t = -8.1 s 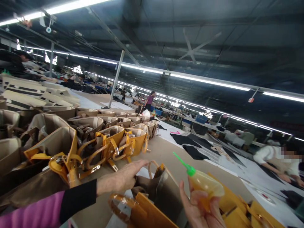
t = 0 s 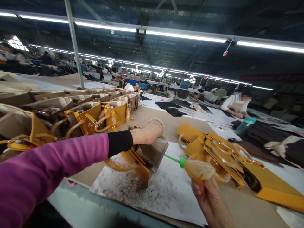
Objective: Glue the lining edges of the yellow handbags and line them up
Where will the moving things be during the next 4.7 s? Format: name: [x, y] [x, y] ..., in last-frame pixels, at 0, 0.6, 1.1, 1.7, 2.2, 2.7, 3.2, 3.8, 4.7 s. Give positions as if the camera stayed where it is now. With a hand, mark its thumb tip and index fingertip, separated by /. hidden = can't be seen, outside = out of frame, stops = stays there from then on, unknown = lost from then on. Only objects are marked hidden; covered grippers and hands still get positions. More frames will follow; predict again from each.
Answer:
yellow handbag with brown lining: [145, 155] [146, 155] [142, 161] [139, 168] [136, 172] [134, 175] [132, 180] stops
glue bottle with green nozzle: [198, 170] [192, 168] [183, 175] [180, 179] [178, 184] [176, 188] [174, 196] [170, 211] [169, 219]
left hand: [151, 136]/[153, 139] [152, 139]/[154, 142] [150, 145]/[151, 148] [147, 149]/[148, 152] [145, 152]/[147, 154] [144, 154]/[146, 156] [145, 157]/[145, 160] [144, 157]/[144, 160] [143, 155]/[144, 157]
right hand: [203, 174]/[201, 168] [195, 170]/[194, 164] [186, 176]/[185, 172] [182, 180]/[183, 176] [180, 185]/[182, 179] [179, 189]/[179, 183] [177, 196]/[178, 188] [174, 214]/[175, 209] [175, 221]/[171, 219]

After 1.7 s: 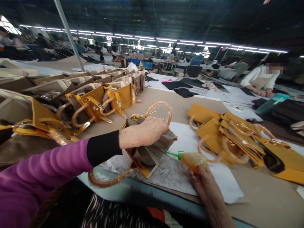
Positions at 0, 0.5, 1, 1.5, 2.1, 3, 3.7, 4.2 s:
yellow handbag with brown lining: [150, 150] [147, 154] [145, 157] [143, 162] [142, 162] [142, 160] [142, 158] [141, 161]
glue bottle with green nozzle: [193, 161] [190, 164] [189, 168] [186, 176] [184, 190] [184, 199] [181, 215] [181, 195]
left hand: [157, 132]/[158, 135] [155, 135]/[157, 137] [154, 137]/[157, 139] [155, 140]/[156, 143] [155, 140]/[154, 143] [153, 138]/[154, 140] [154, 134]/[156, 137] [153, 134]/[155, 137]
right hand: [196, 162]/[197, 157] [194, 166]/[194, 160] [192, 170]/[192, 164] [191, 177]/[191, 169] [189, 194]/[188, 187] [192, 203]/[185, 197] [187, 222]/[178, 208] [185, 199]/[182, 194]

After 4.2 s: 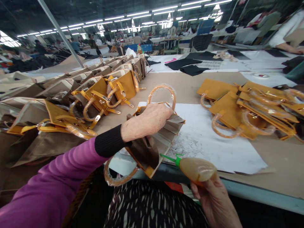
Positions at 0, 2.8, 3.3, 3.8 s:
yellow handbag with brown lining: [153, 143] [157, 84] [160, 116] [167, 116]
glue bottle with green nozzle: [197, 170] hidden hidden outside
left hand: [162, 116]/[164, 119] [183, 98]/[182, 97] [185, 149]/[184, 146] [183, 109]/[176, 111]

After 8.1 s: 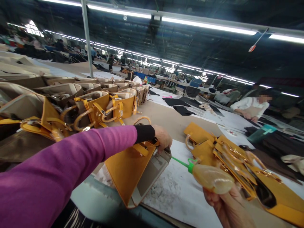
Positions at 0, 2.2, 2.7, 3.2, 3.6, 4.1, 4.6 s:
yellow handbag with brown lining: [138, 170] [137, 170] [139, 163] [142, 157] [145, 151] [134, 166] [129, 166]
glue bottle with green nozzle: [211, 179] [197, 196] [184, 213] [175, 223] [187, 196] [181, 183] [179, 181]
left hand: [171, 152]/[170, 146] [158, 153]/[164, 154] unknown
right hand: [217, 180]/[213, 181] [201, 201]/[198, 196] [187, 216]/[185, 204] [182, 226]/[179, 216] [192, 200]/[190, 191] [185, 185]/[184, 178] [183, 182]/[181, 176]

